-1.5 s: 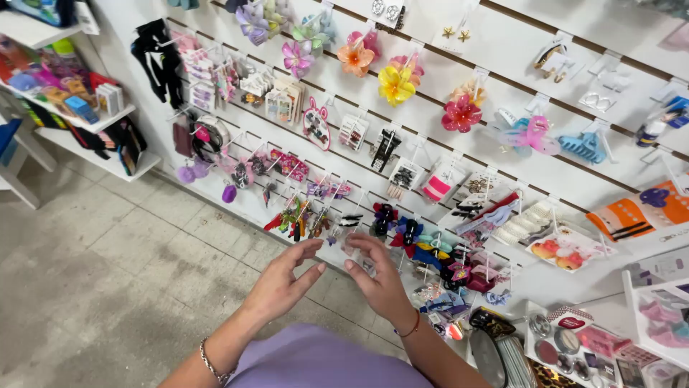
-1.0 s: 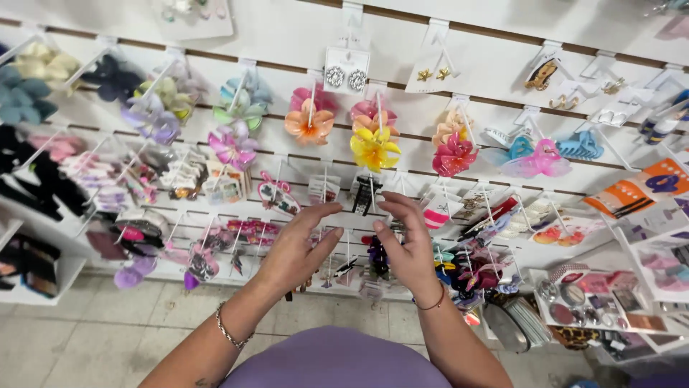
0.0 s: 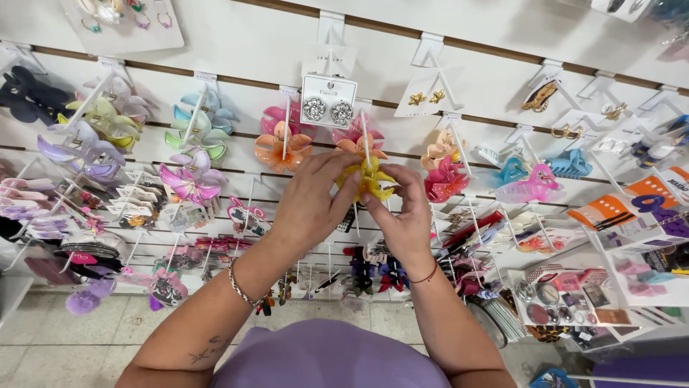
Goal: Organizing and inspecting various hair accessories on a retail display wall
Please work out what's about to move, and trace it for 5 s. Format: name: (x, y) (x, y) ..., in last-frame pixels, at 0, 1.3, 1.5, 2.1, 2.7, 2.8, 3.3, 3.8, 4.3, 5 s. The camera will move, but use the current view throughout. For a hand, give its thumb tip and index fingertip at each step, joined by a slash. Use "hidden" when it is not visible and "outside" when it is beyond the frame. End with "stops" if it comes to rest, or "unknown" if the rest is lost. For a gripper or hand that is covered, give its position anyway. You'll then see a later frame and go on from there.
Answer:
yellow flower hair clip: (368, 182) (373, 186) (371, 187) (376, 186) (307, 236) (298, 234) (287, 210) (284, 201) (284, 184) (287, 173)
left hand: (360, 176)/(361, 155) (364, 172)/(365, 169) (364, 173)/(363, 170) (372, 162)/(362, 165) (312, 216)/(309, 216) (305, 213)/(302, 213) (277, 193)/(277, 188) (277, 171)/(280, 167) (281, 153)/(282, 154) (268, 159)/(268, 148)
right hand: (363, 197)/(387, 170) (374, 196)/(413, 161) (373, 198)/(412, 159) (381, 197)/(418, 158) (325, 223)/(321, 212) (311, 223)/(311, 206) (298, 185)/(297, 184) (298, 167)/(297, 169) (296, 158)/(292, 159) (313, 202)/(320, 178)

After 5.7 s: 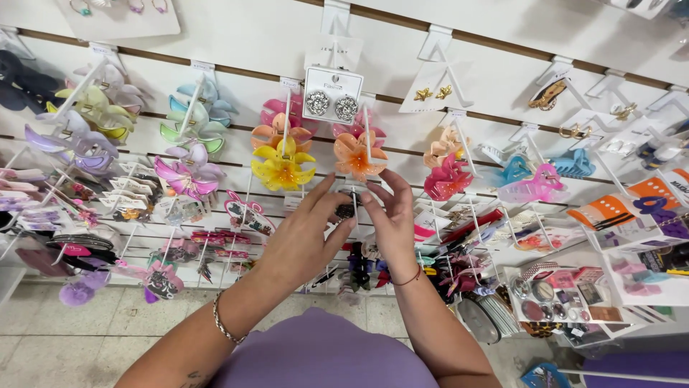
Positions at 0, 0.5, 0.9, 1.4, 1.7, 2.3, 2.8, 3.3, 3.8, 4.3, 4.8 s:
red-pink flower hair clip: (448, 179) (448, 179) (448, 179) (448, 179) (463, 189) (441, 223) (402, 215) (385, 227) (362, 225) (359, 225) (365, 225)
left hand: (351, 223)/(348, 198) (354, 228)/(350, 205) (385, 258)/(382, 236) (410, 253)/(408, 226) (432, 222)/(424, 180) (444, 253)/(426, 196) (406, 229)/(390, 198) (382, 244)/(372, 213) (362, 241)/(351, 211) (357, 241)/(347, 212) (363, 241)/(351, 213)
right hand: (364, 197)/(387, 174) (368, 209)/(387, 175) (444, 215)/(455, 212) (422, 200)/(490, 177) (438, 206)/(500, 188) (425, 245)/(476, 226) (420, 233)/(440, 211) (450, 176)/(441, 165) (454, 165)/(441, 166) (458, 159)/(444, 159) (453, 165)/(441, 163)

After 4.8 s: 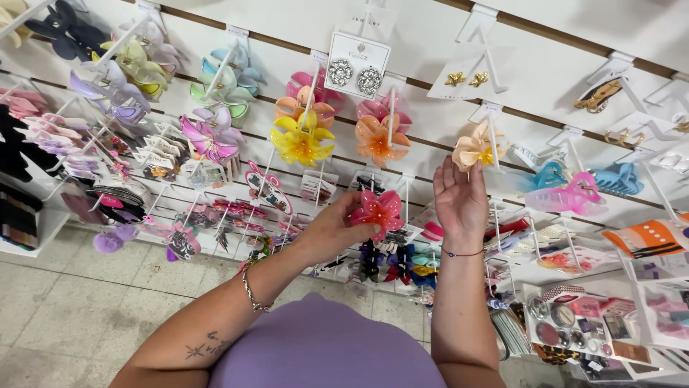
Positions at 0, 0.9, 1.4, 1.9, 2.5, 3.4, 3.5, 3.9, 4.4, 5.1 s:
red-pink flower hair clip: (378, 212) (376, 213) (384, 215) (385, 218) (386, 219) (382, 215) (382, 215) (378, 214) (374, 213) (392, 223)
peach flower hair clip with yellow center: (477, 148) (477, 165) (487, 185) (486, 184) (484, 184) (484, 174) (482, 169) (475, 151) stops
left hand: (374, 229)/(367, 200) (374, 226)/(369, 199) (382, 231)/(376, 202) (382, 233)/(377, 203) (384, 233)/(380, 205) (380, 230)/(375, 203) (381, 231)/(375, 203) (376, 229)/(370, 201) (370, 228)/(364, 199) (393, 237)/(384, 208)
right hand: (480, 165)/(468, 161) (496, 171)/(477, 162) (496, 194)/(482, 181) (487, 198)/(484, 180) (485, 200)/(480, 182) (486, 189)/(484, 175) (486, 184)/(483, 170) (479, 163)/(475, 154) (480, 176)/(474, 167) (446, 201)/(444, 189)

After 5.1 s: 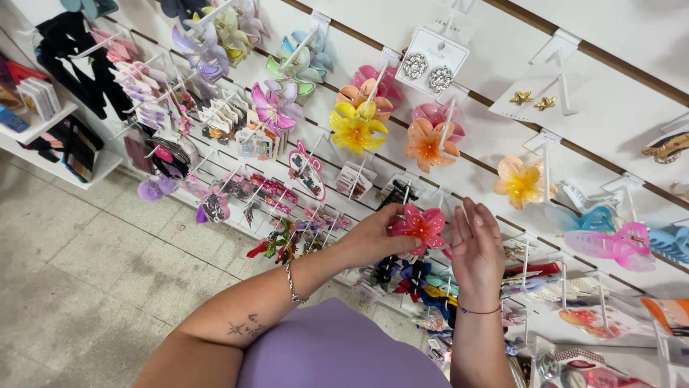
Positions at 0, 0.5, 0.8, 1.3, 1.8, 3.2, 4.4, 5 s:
red-pink flower hair clip: (420, 227) (384, 229) (296, 220) (96, 222) (66, 138) hidden (127, 57) (158, 70)
left hand: (417, 242)/(414, 214) (381, 247)/(379, 215) (285, 241)/(290, 208) (76, 214)/(93, 185) (56, 107)/(68, 92) (74, 33)/outside (127, 25)/outside (159, 32)/(188, 15)
right hand: (478, 222)/(479, 209) (403, 239)/(413, 214) (314, 231)/(334, 196) (111, 242)/(140, 187) (77, 122)/(85, 100) (142, 45)/(146, 25) outside outside

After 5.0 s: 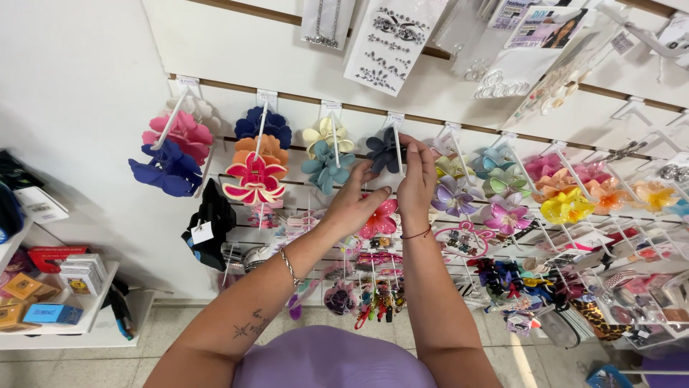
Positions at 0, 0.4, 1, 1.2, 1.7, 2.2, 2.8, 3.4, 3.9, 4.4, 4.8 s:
red-pink flower hair clip: (378, 219) (379, 214) (373, 234) (372, 236) (364, 236) (366, 247) (357, 246) (356, 241) (359, 242) (330, 273) (323, 264)
dark slate-blue flower hair clip: (385, 151) (387, 156) (389, 187) (389, 190) (384, 189) (388, 199) (380, 199) (380, 194) (379, 193) (341, 210) (337, 206)
left hand: (388, 189)/(372, 160) (384, 180)/(385, 166) (380, 204)/(381, 201) (377, 209)/(381, 206) (370, 206)/(373, 204) (373, 216)/(377, 218) (360, 214)/(365, 212) (360, 207)/(367, 205) (365, 214)/(367, 206) (331, 241)/(333, 232) (320, 232)/(328, 220)
right hand: (411, 144)/(401, 135) (411, 144)/(400, 136) (412, 182)/(408, 175) (408, 179)/(411, 170) (402, 176)/(411, 171) (401, 174)/(407, 163) (395, 182)/(401, 173) (398, 177)/(406, 161) (395, 177)/(399, 166) (356, 180)/(354, 170) (355, 184)/(360, 174)

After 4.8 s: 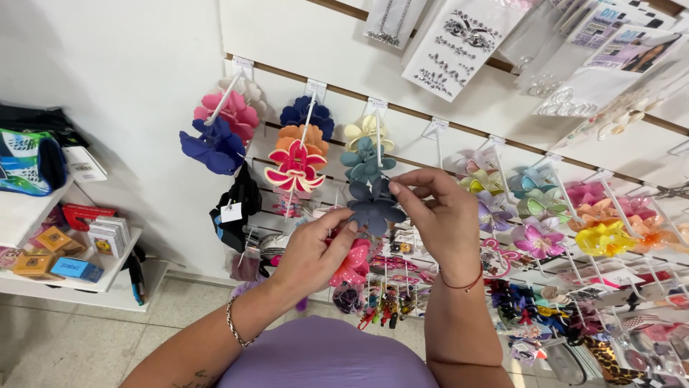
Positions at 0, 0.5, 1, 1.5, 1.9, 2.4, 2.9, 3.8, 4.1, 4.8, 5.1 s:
red-pink flower hair clip: (351, 262) (347, 258) (344, 249) (341, 253) (345, 270) (364, 278) (376, 284) (385, 321) (453, 370) outside (555, 347)
dark slate-blue flower hair clip: (375, 206) (373, 194) (363, 183) stops
white display hook: (438, 142) (438, 142) (438, 142) (438, 138) (449, 139) (426, 191) (405, 260) (414, 297) (495, 360) outside (633, 330)
left hand: (353, 229)/(361, 219) (356, 221)/(366, 207) (351, 219)/(348, 188) (342, 216)/(348, 187) (342, 237)/(347, 206) (376, 249)/(387, 239) (390, 248)/(402, 243) (401, 288)/(410, 293) (478, 337)/(473, 338) (563, 371)/(549, 353) (578, 318)/(566, 287)
right hand: (394, 186)/(401, 177) (390, 169)/(400, 168) (455, 178)/(465, 176) (442, 161)/(443, 151) (461, 145)/(459, 139) (437, 211)/(436, 202) (447, 281)/(433, 269) (436, 315)/(455, 306) outside/(535, 387) outside (658, 383)/outside

